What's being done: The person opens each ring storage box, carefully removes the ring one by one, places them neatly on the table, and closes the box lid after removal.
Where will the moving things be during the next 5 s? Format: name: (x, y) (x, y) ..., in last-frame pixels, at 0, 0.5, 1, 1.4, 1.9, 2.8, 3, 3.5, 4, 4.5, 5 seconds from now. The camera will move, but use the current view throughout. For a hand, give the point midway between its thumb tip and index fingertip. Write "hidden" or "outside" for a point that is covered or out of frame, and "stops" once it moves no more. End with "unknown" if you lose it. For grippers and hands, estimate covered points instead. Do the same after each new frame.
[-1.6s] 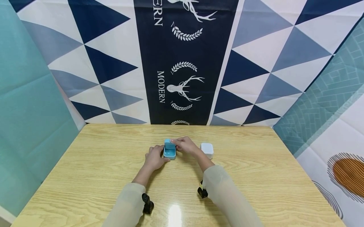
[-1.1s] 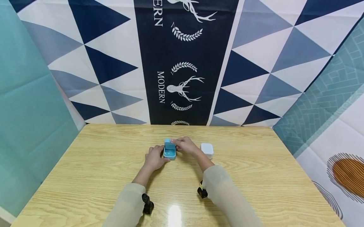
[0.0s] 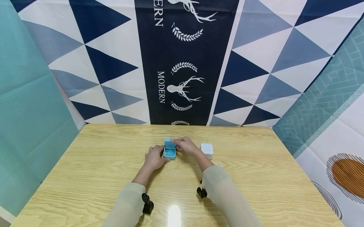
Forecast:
right hand: (177, 141) (178, 141) (178, 139) (180, 137) (183, 138) (182, 143) (181, 144) (179, 146) (177, 149) (175, 150) (174, 151)

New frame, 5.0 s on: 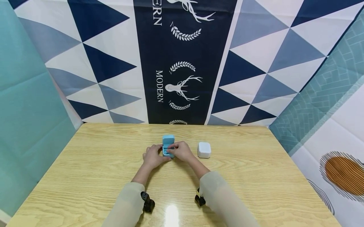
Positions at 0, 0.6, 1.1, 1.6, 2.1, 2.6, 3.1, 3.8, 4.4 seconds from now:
small silver ring: (166, 151) (166, 151) (167, 152) (167, 152) (168, 152) (169, 152) (171, 152) (173, 154) (172, 157)

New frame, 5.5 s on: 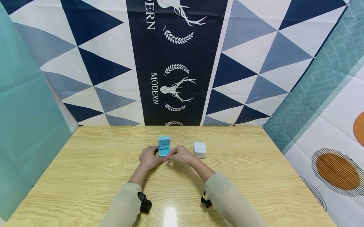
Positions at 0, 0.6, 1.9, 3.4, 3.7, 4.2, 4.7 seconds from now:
small silver ring: (166, 162) (166, 165) (164, 169) (161, 174) stops
right hand: (172, 159) (171, 162) (169, 167) (167, 171) stops

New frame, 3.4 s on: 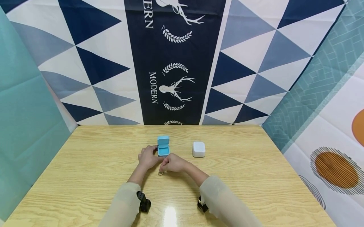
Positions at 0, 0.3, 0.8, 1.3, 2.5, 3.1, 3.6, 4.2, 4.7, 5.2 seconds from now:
right hand: (166, 171) (166, 171) (166, 173) (165, 173) (165, 174) (165, 173) (165, 172) (169, 166) (173, 158) (176, 150)

